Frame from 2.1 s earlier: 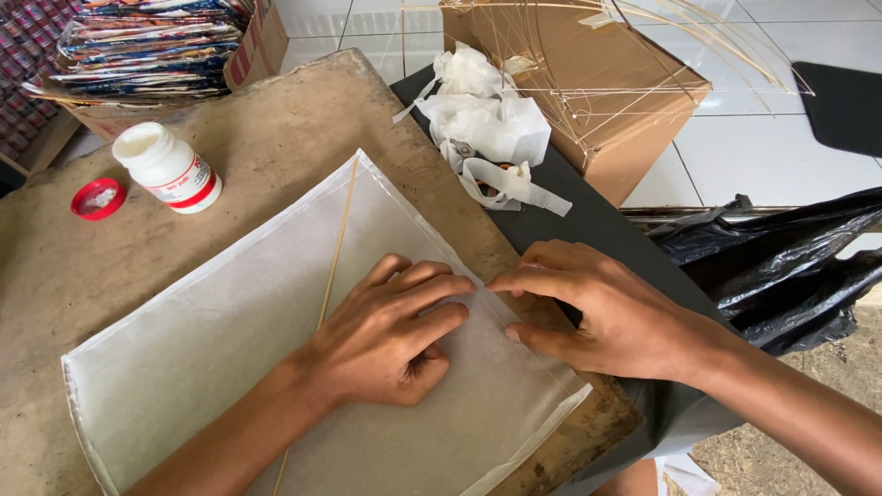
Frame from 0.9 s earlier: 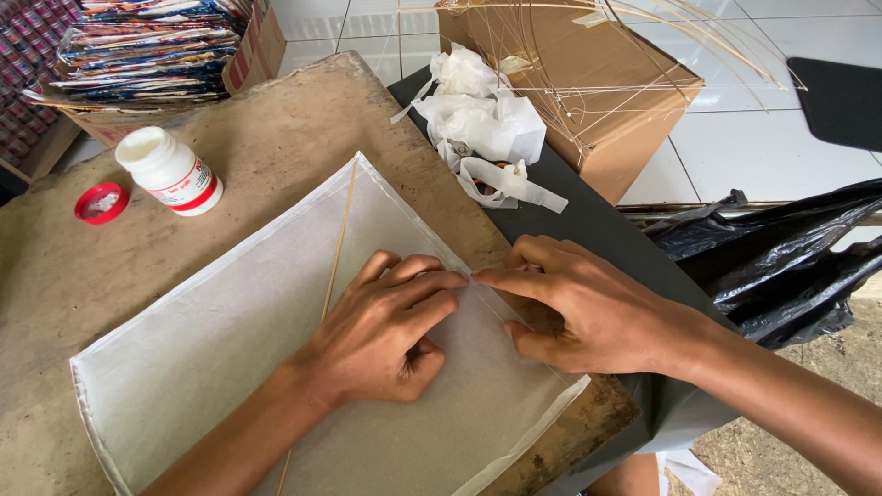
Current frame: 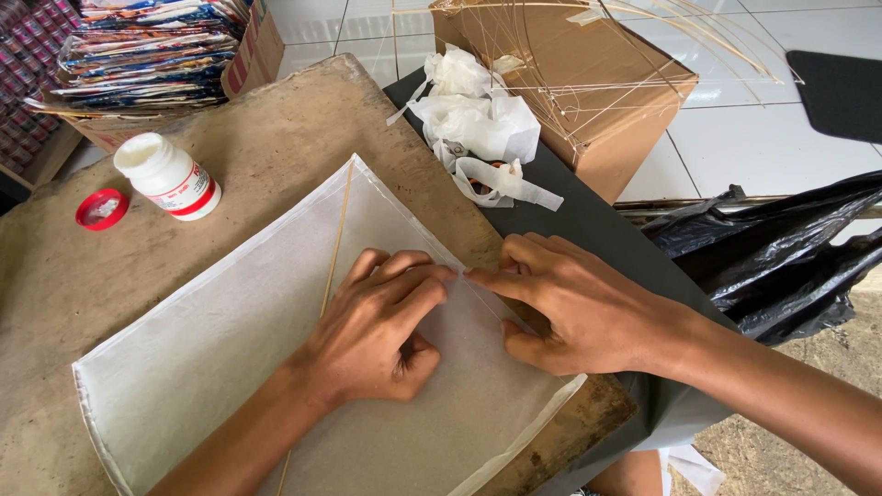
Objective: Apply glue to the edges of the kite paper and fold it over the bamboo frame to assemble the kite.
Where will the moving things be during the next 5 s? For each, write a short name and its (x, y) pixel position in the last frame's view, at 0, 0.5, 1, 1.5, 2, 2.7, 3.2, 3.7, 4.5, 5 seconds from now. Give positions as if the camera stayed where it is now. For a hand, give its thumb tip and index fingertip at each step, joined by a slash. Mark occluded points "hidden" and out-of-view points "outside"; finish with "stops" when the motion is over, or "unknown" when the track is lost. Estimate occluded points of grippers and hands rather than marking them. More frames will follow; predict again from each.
left hand: (409, 341)/(426, 313) (415, 343)/(429, 301) (420, 343)/(447, 285) (424, 347)/(461, 291) (426, 345)/(474, 295) (423, 345)/(468, 300) (419, 348)/(458, 294) (412, 344)/(441, 283) (415, 341)/(441, 294) (413, 343)/(447, 280)
right hand: (511, 328)/(460, 281) (511, 331)/(452, 264) (516, 334)/(459, 281) (539, 351)/(487, 306) (534, 344)/(483, 301) (547, 376)/(535, 338) (512, 289)/(467, 273) (503, 290)/(454, 274) (551, 312)/(493, 310) (517, 289)/(459, 276)

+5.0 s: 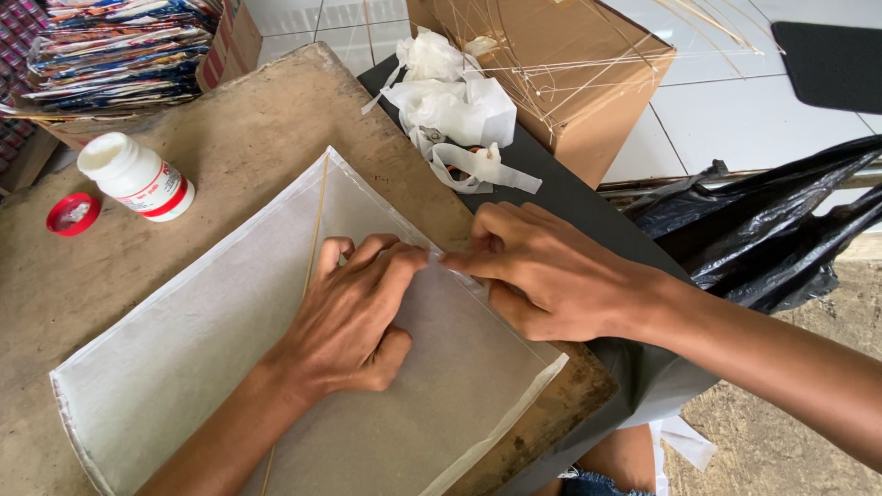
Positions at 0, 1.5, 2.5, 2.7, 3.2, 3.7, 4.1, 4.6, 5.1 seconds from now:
white paper kite with bamboo frame: (292, 360) (291, 346) (288, 359) (288, 360) (276, 370) (284, 367) (284, 367) (284, 367) (274, 377)
left hand: (391, 336)/(424, 270) (379, 306)/(424, 260) (374, 297)/(402, 227) (370, 297)/(398, 225) (291, 217)/(271, 161) (128, 202)/(59, 161) (138, 211)/(65, 176) (145, 205)/(108, 175) (437, 362)/(457, 311)
right hand: (495, 276)/(435, 266) (548, 290)/(510, 312) (466, 288)/(450, 266) (466, 290)/(447, 267) (407, 220)/(389, 197) (204, 181)/(173, 138) (147, 178)/(122, 160) (223, 209)/(184, 175) (520, 341)/(488, 315)

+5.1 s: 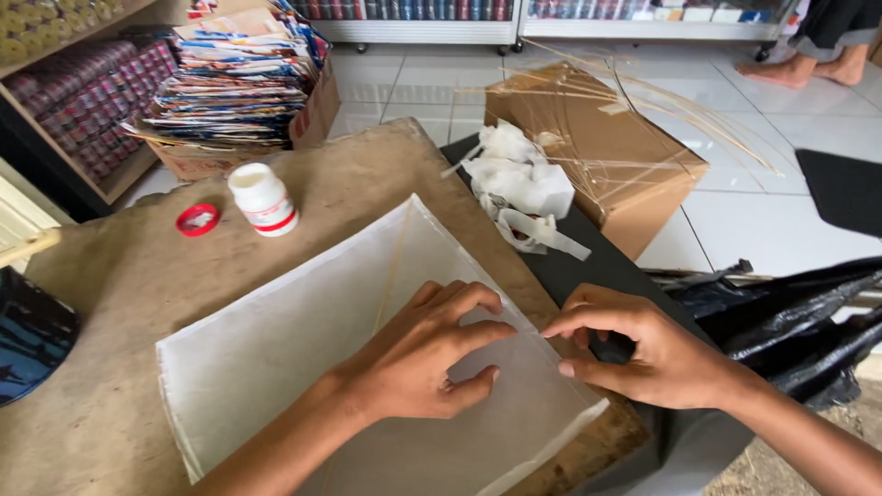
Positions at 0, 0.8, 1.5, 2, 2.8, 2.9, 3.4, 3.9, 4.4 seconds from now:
right hand: (560, 367)/(538, 342) (555, 373)/(531, 339) (552, 377)/(525, 337) (557, 375)/(526, 336) (577, 385)/(554, 386) (574, 387)/(580, 404) (585, 366)/(539, 346) (591, 373)/(554, 378) (594, 371)/(578, 387)

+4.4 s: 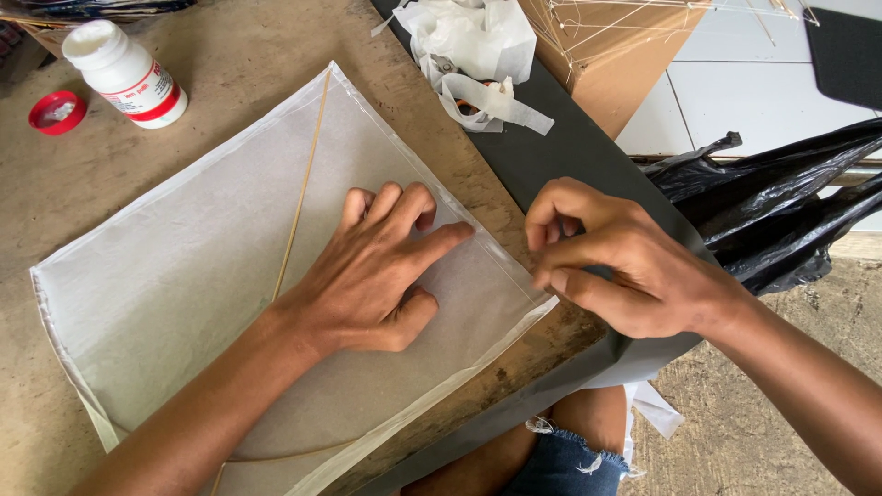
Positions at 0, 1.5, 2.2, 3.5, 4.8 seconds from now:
white paper kite with bamboo frame: (278, 284) (280, 290) (279, 291) (281, 302) (330, 273)
left hand: (417, 293)/(468, 236) (417, 296)/(471, 238) (418, 296)/(469, 238) (409, 266)/(468, 229) (339, 107)/(352, 79)
right hand: (551, 272)/(531, 292) (547, 276)/(537, 297) (554, 277)/(537, 290) (515, 311)/(493, 240) (354, 139)/(375, 88)

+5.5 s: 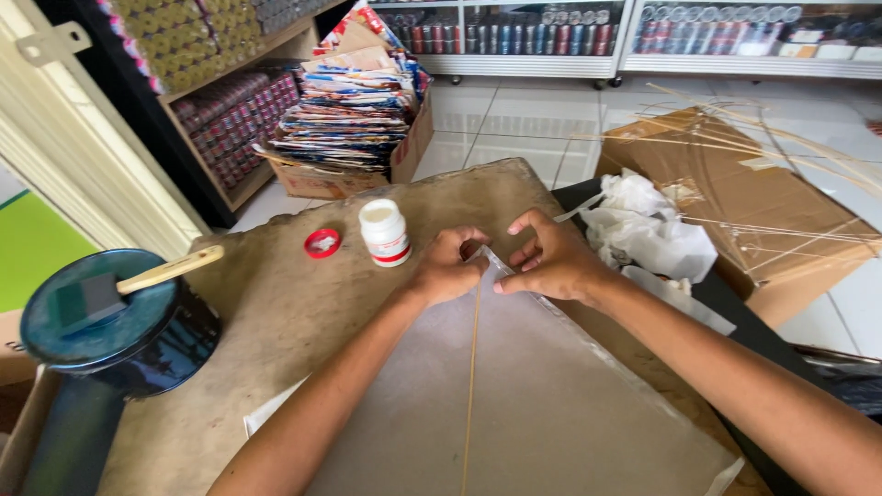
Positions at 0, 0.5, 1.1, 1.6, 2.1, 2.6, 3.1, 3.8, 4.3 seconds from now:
white paper kite with bamboo frame: (471, 393) (478, 415) (495, 402) (487, 399) (484, 403) (480, 402) (478, 404) (481, 412) (482, 412)
left hand: (484, 261)/(491, 243) (426, 296)/(429, 280) (440, 316)/(437, 295) (422, 308)/(436, 292) (425, 311)/(435, 297) (423, 312)/(431, 299) (422, 313)/(426, 294) (412, 330)/(421, 310) (413, 333)/(427, 312)
right hand: (499, 293)/(512, 235) (465, 320)/(455, 257) (470, 337)/(449, 281) (458, 325)/(443, 284) (447, 326)/(429, 279) (449, 324)/(430, 269) (446, 327)/(430, 270) (462, 350)/(428, 283) (465, 351)/(439, 265)

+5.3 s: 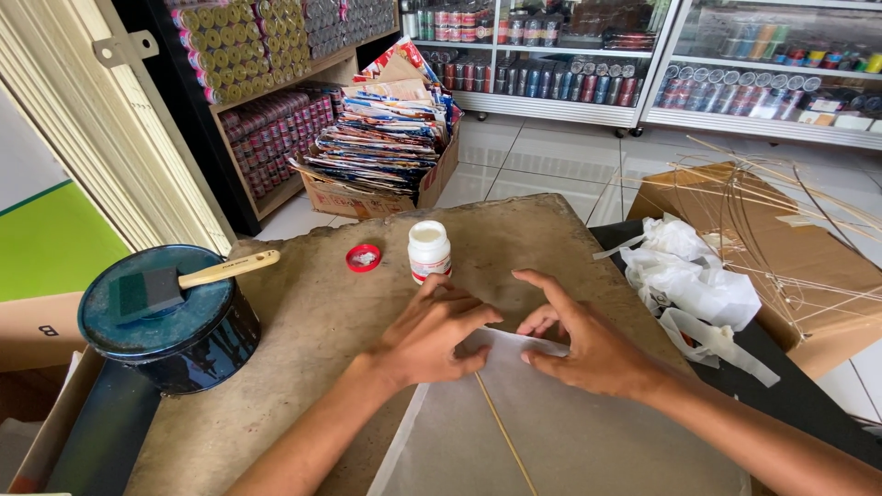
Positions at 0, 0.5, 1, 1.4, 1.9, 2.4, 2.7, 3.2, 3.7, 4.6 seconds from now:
left hand: (483, 351)/(491, 326) (488, 340)/(506, 329) (487, 336)/(503, 334) (490, 336)/(505, 336) (481, 339)/(518, 331) (482, 349)/(530, 339) (475, 348)/(509, 344) (475, 351)/(537, 339) (552, 358)/(582, 332) (554, 348)/(578, 337)
right hand: (529, 365)/(515, 278) (539, 357)/(522, 281) (549, 356)/(525, 288) (547, 357)/(522, 294) (548, 362)/(522, 297) (552, 365)/(524, 290) (570, 372)/(542, 289) (604, 378)/(587, 290) (603, 377)/(589, 289) (614, 364)/(597, 295)

